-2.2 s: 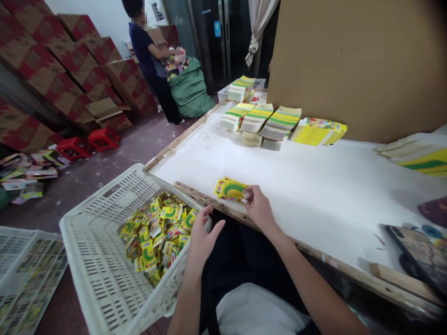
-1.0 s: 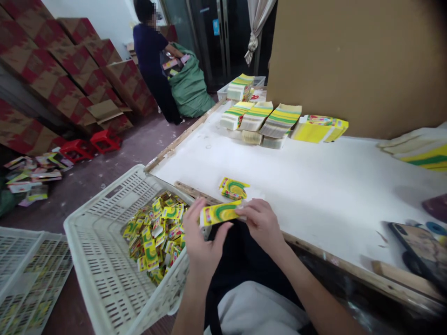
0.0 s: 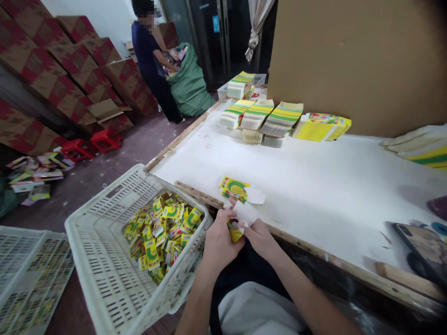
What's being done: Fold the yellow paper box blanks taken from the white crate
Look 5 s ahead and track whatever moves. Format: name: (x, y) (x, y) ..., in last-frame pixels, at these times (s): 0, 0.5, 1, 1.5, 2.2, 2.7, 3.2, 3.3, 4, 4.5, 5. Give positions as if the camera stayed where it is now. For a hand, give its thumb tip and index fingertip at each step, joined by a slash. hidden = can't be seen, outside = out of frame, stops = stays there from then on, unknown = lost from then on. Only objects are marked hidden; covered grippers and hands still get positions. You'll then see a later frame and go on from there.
yellow paper box: (237, 190) (237, 190) (237, 190) (235, 190) (215, 202) (194, 224) (201, 222) (209, 213) (223, 212) (228, 225) (235, 228)
left hand: (240, 235)/(236, 217) (234, 232)/(228, 213) (232, 234)/(229, 213) (194, 216)/(177, 205) (219, 218)/(213, 205) (180, 212)/(199, 210) (178, 213)/(204, 209) (190, 209)/(206, 207) (214, 214)/(213, 208) (238, 237)/(228, 210) (243, 234)/(235, 211)
right hand: (234, 222)/(230, 199) (239, 231)/(229, 206) (238, 231)/(225, 224) (248, 198)/(241, 191) (231, 217)/(229, 196) (211, 249)/(211, 225) (213, 237)/(211, 223) (220, 226)/(219, 216) (238, 213)/(237, 213) (239, 221)/(232, 206) (234, 214)/(229, 202)

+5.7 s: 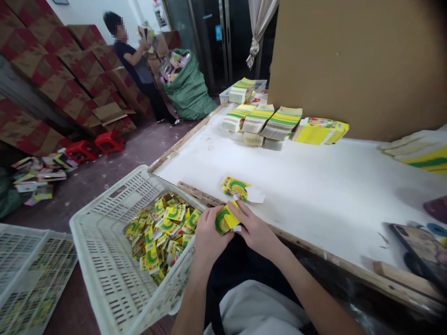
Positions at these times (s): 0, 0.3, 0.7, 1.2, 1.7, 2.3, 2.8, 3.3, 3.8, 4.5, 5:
yellow paper box: (227, 220) (229, 219) (229, 221) (230, 220) (171, 216) hidden hidden hidden hidden hidden hidden
yellow paper box: (238, 189) (238, 189) (238, 189) (238, 189) (237, 189) (214, 208) (204, 220) (225, 210) (234, 216) (241, 229) (238, 220)
left hand: (229, 228)/(225, 209) (232, 226)/(228, 210) (233, 230)/(229, 212) (233, 229)/(229, 212) (182, 214)/(161, 206) (219, 212)/(218, 199) (184, 212)/(207, 205) (212, 209)/(207, 203) (242, 230)/(230, 211) (251, 237)/(241, 211) (238, 228)/(230, 208)
right hand: (240, 225)/(229, 204) (243, 226)/(231, 225) (247, 225)/(231, 221) (245, 226)/(229, 219) (249, 197)/(243, 189) (231, 216)/(232, 206) (218, 245)/(218, 225) (239, 213)/(239, 215) (246, 215)/(253, 190) (240, 216)/(230, 203) (249, 219)/(234, 202)

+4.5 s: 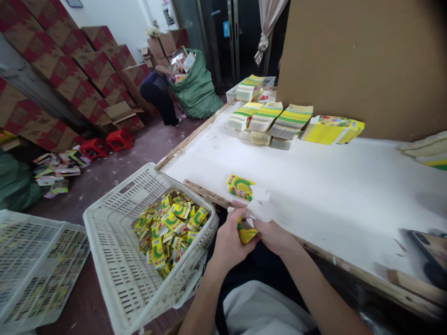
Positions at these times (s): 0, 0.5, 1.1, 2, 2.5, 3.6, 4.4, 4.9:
yellow paper box: (246, 229) (242, 220) (236, 216) hidden hidden hidden hidden hidden
yellow paper box: (242, 187) (242, 187) (242, 187) (241, 186) (201, 221) (206, 222) (221, 222) (228, 211)
left hand: (256, 238)/(246, 211) (242, 228)/(234, 207) (239, 225)/(234, 208) (207, 210)/(201, 203) (199, 211)/(211, 206) (201, 208)/(210, 211) unknown
right hand: (245, 216)/(235, 203) (254, 219)/(239, 202) (250, 220)/(236, 215) (256, 196)/(249, 187) (224, 241)/(226, 225) (223, 247)/(215, 233) (230, 231)/(223, 218) (237, 223)/(236, 223)

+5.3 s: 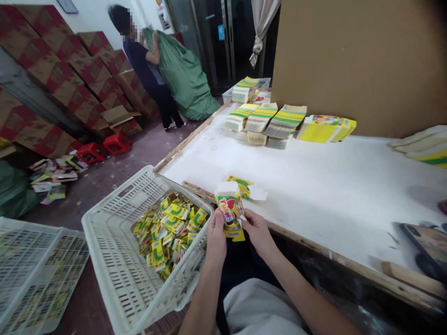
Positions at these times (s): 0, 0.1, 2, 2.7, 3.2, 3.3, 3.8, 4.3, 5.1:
yellow paper box: (230, 210) (228, 212) (232, 224) (233, 221) (217, 212) (195, 205) hidden hidden hidden
yellow paper box: (242, 186) (242, 186) (242, 186) (242, 186) (242, 186) (242, 186) (238, 186) (220, 201) (209, 218)
left hand: (221, 211)/(229, 211) (221, 211)/(228, 212) (245, 224)/(238, 209) (233, 232)/(230, 212) (217, 222)/(210, 206) (202, 214)/(184, 201) (227, 222)/(222, 209) (199, 208)/(206, 212) (201, 208)/(211, 209)
right hand: (236, 217)/(231, 216) (235, 219)/(229, 218) (233, 231)/(226, 206) (251, 223)/(234, 223) (234, 209)/(236, 185) (244, 195)/(243, 181) (251, 190)/(245, 188) (231, 215)/(235, 205) (219, 243)/(212, 230)

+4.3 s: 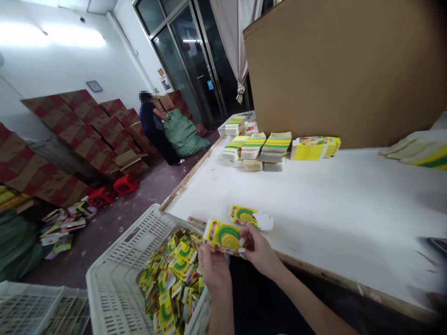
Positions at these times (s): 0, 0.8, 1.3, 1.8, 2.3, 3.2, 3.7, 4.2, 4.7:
yellow paper box: (225, 236) (216, 259) (227, 258) (235, 253) (248, 252) (240, 247) (236, 255) (236, 246) (233, 247)
left hand: (205, 247)/(212, 252) (207, 247)/(218, 247) (214, 244)/(217, 246) (246, 269)/(231, 239) (253, 263)/(233, 237) (243, 258)/(232, 240) (242, 263)/(233, 244) (241, 256)/(230, 237) (230, 249)/(213, 236)
right hand: (239, 251)/(241, 239) (230, 288)/(221, 272) (241, 256)/(238, 259) (242, 256)/(231, 250) (248, 243)/(268, 216) (251, 251)/(236, 230) (254, 256)/(240, 258) (254, 250)/(240, 243) (256, 249)/(241, 241)

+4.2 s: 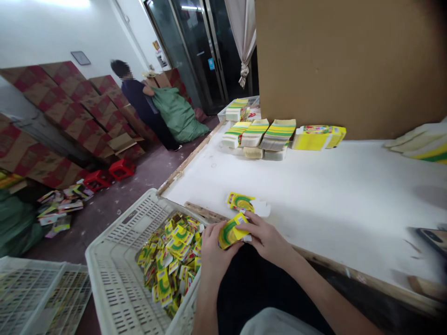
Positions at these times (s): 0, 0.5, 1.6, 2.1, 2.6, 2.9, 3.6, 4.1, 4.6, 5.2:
yellow paper box: (233, 231) (231, 231) (194, 235) hidden hidden hidden hidden hidden hidden hidden
yellow paper box: (242, 203) (242, 203) (242, 203) (235, 204) (209, 245) (210, 243) (228, 236) (233, 242) (236, 241) (236, 238)
left hand: (237, 240)/(227, 223) (226, 234)/(210, 221) (187, 234)/(174, 231) (215, 233)/(208, 224) (197, 232)/(207, 231) (198, 232)/(207, 230) (213, 231)/(211, 226) (244, 265)/(236, 232) (246, 251)/(228, 223) (241, 247)/(229, 225)
right hand: (250, 235)/(236, 228) (253, 234)/(238, 227) (244, 224)/(240, 204) (246, 218)/(246, 203) (222, 267)/(219, 245) (224, 270)/(214, 246) (238, 238)/(230, 240) (238, 249)/(224, 257) (239, 236)/(230, 217) (245, 241)/(228, 225)

